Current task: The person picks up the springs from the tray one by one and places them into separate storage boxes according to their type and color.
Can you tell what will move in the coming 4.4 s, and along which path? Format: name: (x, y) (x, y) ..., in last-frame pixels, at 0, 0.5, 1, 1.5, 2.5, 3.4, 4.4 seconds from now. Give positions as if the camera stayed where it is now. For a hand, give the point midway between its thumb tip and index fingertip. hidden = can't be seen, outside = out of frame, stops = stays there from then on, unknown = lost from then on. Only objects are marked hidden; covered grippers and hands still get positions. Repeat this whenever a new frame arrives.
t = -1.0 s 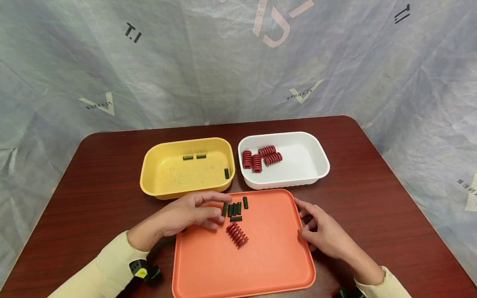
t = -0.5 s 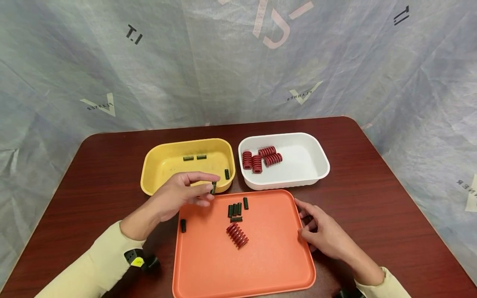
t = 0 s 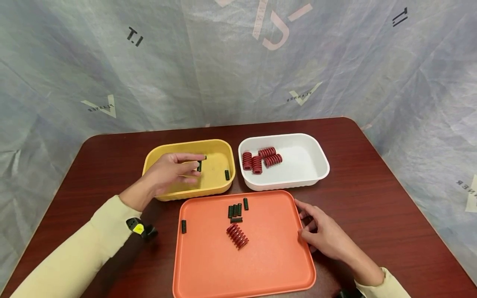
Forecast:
left hand: (200, 162) (196, 154) (200, 158) (204, 156) (205, 152) (219, 187) (231, 210)

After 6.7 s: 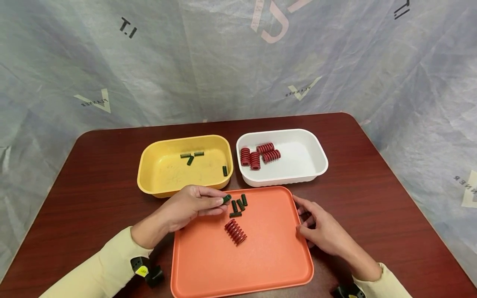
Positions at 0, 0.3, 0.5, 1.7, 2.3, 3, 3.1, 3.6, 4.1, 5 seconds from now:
small dark green spring: (227, 199) (219, 186) (214, 177) (190, 152) (191, 156) (195, 160) (195, 160) (204, 156) stops
left hand: (226, 200) (218, 187) (212, 179) (189, 152) (190, 154) (194, 157) (194, 157) (195, 157) (201, 159) (229, 201)

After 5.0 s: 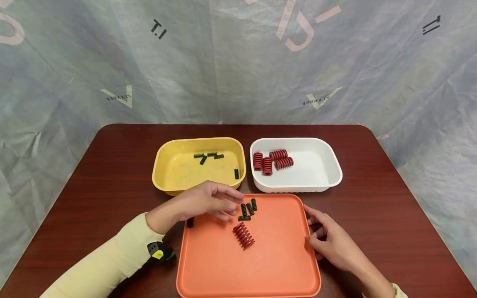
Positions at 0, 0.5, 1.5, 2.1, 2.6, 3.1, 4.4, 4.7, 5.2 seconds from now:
small dark green spring: (244, 209) (244, 209) (241, 217) (239, 216) (240, 213) (234, 195) (215, 153) (217, 156) (218, 163)
left hand: (240, 203) (243, 208) (241, 215) (239, 215) (239, 212) (233, 195) (213, 152) (215, 154) (216, 161)

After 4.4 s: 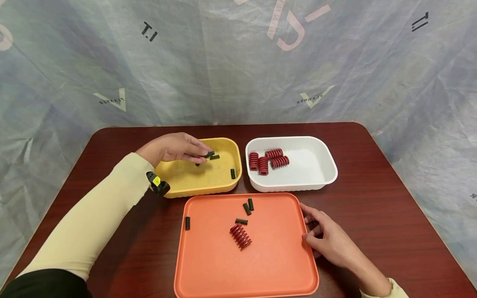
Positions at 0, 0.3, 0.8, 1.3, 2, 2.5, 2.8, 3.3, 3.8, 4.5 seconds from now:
small dark green spring: (209, 154) (210, 157) (212, 164) (207, 178) (207, 178) hidden hidden hidden hidden hidden
left hand: (208, 153) (211, 155) (212, 162) (211, 159) (235, 177) (250, 201) (250, 206) (249, 214) (248, 215) (251, 210)

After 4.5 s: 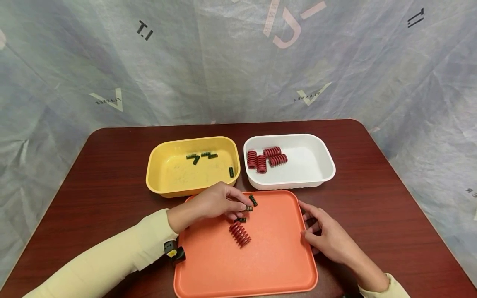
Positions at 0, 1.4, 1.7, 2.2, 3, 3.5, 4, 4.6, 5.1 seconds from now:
small dark green spring: (248, 209) (211, 150) (207, 144) (204, 150) (203, 158) stops
left hand: (249, 208) (212, 147) (207, 142) (203, 147) (203, 156) (203, 158) (204, 156) (210, 160) (215, 187)

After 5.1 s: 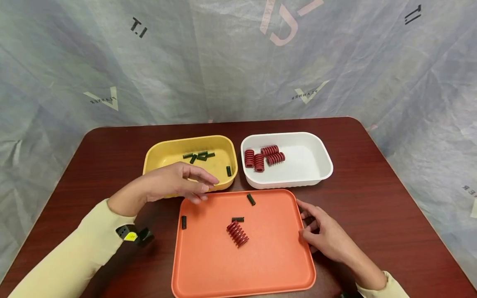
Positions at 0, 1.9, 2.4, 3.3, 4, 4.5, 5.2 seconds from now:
small dark green spring: (184, 222) (187, 215) (197, 219) (205, 222) (205, 213) (196, 186) (193, 152)
left hand: (212, 187) (191, 214) (200, 217) (207, 224) (206, 213) (197, 183) (193, 149)

